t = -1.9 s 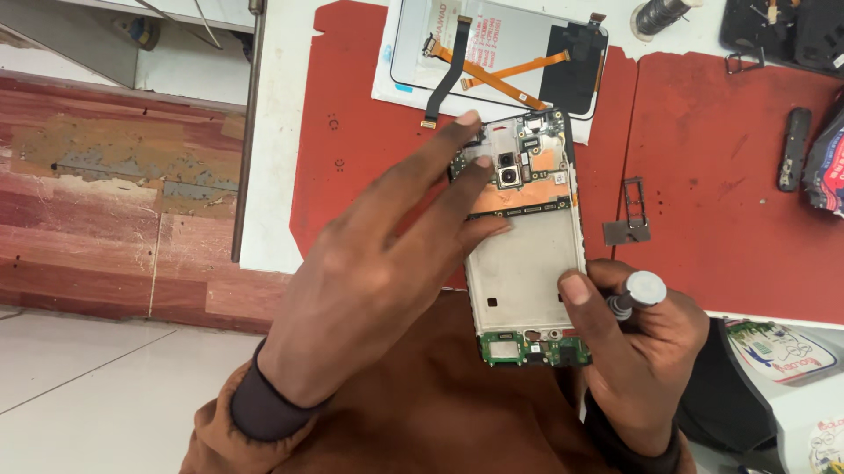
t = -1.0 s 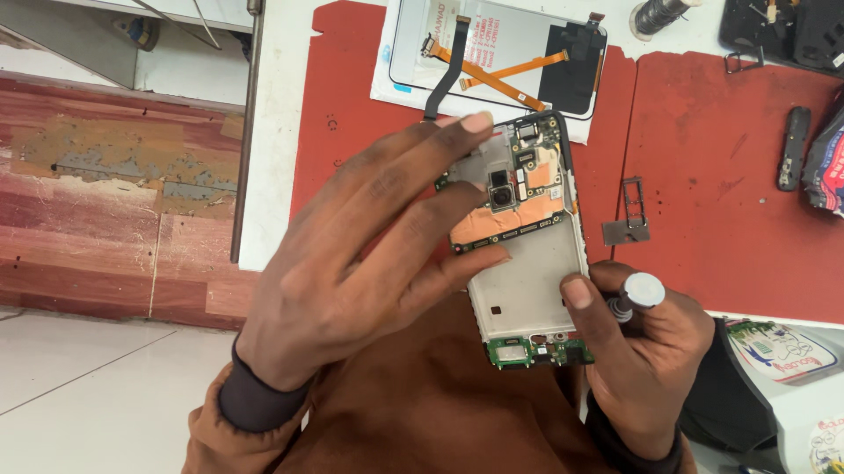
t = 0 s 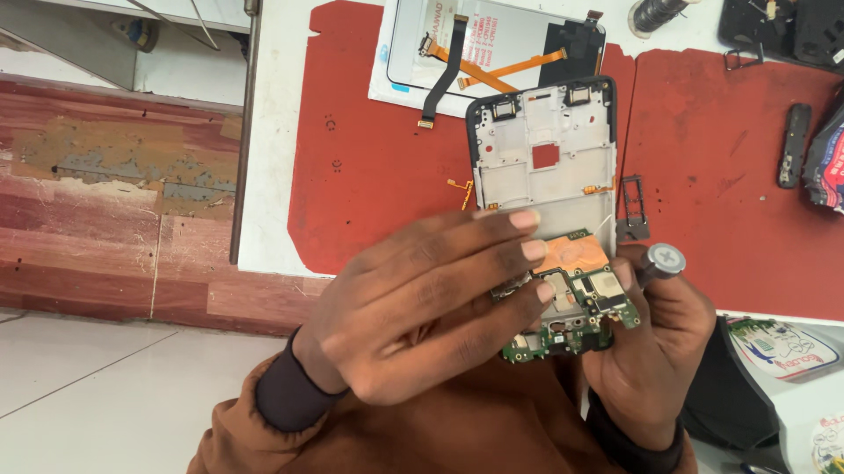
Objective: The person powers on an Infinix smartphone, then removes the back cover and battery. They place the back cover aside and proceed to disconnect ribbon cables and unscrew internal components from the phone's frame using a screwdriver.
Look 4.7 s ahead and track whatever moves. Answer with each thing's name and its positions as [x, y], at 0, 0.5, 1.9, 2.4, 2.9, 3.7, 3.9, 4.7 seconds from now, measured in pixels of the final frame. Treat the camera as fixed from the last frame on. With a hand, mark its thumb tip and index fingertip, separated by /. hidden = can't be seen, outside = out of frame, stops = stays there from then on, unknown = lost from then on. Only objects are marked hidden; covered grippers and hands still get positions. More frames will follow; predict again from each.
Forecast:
phone frame: [543, 213] [551, 224] [456, 256] [443, 234] [440, 237] [442, 254] [447, 257] [453, 259]
motherboard with copper foil: [570, 283] [560, 274] [505, 297] hidden hidden [490, 280] [492, 279] [500, 283]
silver screwdriver: [655, 266] [659, 251] [606, 312] [513, 321] [505, 326] [557, 340] [542, 332] [626, 318]
small orange flex connector: [596, 190] [591, 187] [487, 224] [470, 202] [467, 207] [469, 226] [475, 227] hidden
left hand: [516, 314]/[534, 285] [515, 312]/[522, 235] [543, 305]/[536, 237] [544, 306]/[502, 210] [531, 292]/[497, 213] [525, 289]/[503, 222] [531, 294]/[504, 226] [526, 294]/[525, 234]
right hand: [623, 278]/[600, 275] [631, 262]/[600, 270] [588, 334]/[590, 273] [483, 309]/[496, 281] [483, 311]/[485, 289] [542, 358]/[550, 330] [528, 349]/[533, 322] [606, 336]/[617, 292]

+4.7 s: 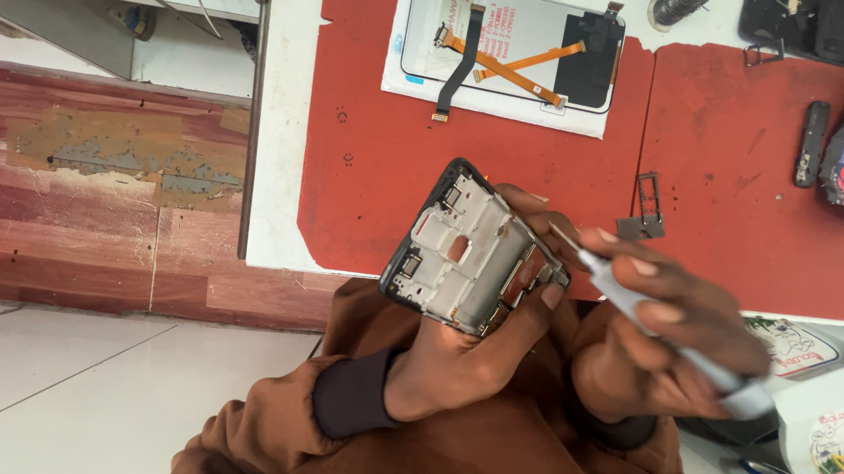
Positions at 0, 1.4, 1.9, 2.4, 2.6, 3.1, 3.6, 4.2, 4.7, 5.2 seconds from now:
phone frame: [472, 257] [479, 250] [316, 159] [348, 176] [364, 185] [375, 178] [385, 181] [392, 174] stops
motherboard with copper foil: [521, 283] [490, 321] [344, 221] [374, 226] [383, 234] [387, 230] [382, 224] [379, 200] stops
silver screwdriver: [653, 323] [815, 340] [716, 232] [529, 210] [531, 206] [539, 212] [610, 343] [627, 358] [618, 262] [623, 246]
T-shaped orange flex cable: [484, 181] [484, 181] [484, 181] [484, 181] [480, 189] [494, 205] [555, 263] [553, 294] [554, 247] [570, 236]
left hand: [546, 294]/[549, 233] [492, 296]/[544, 205] [329, 146]/[304, 73] [375, 151]/[295, 52] [386, 163]/[279, 38] [397, 167]/[290, 60] [412, 182]/[353, 92] [533, 283]/[549, 261] [530, 257]/[534, 228] [528, 251]/[551, 223]
right hand: [632, 340]/[643, 295] [733, 240]/[733, 240] [671, 217]/[673, 185] [503, 208]/[502, 184] [519, 213]/[502, 174] [518, 210]/[524, 190] [562, 257]/[590, 258] [564, 295]/[582, 270] [557, 263]/[563, 254] [575, 244]/[582, 235]

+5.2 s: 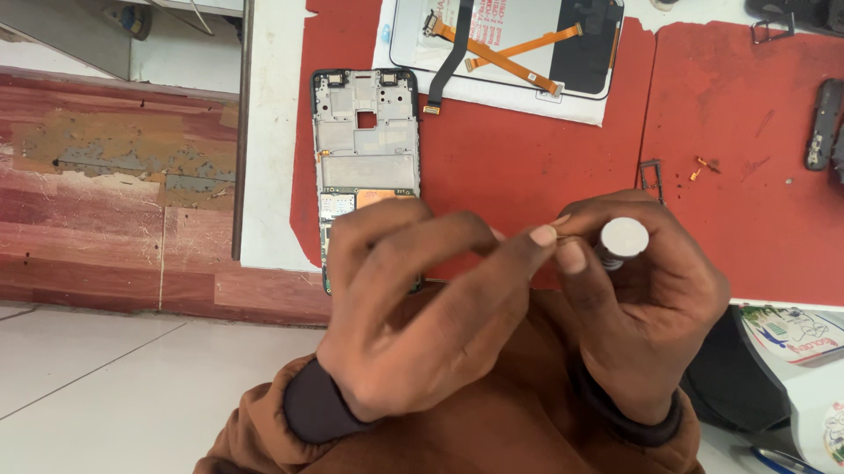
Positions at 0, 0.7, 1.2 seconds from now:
silver screwdriver: [620, 242] [625, 259] [602, 272]
left hand: [517, 251]/[536, 224] [558, 249]/[547, 220] [546, 234]/[537, 224]

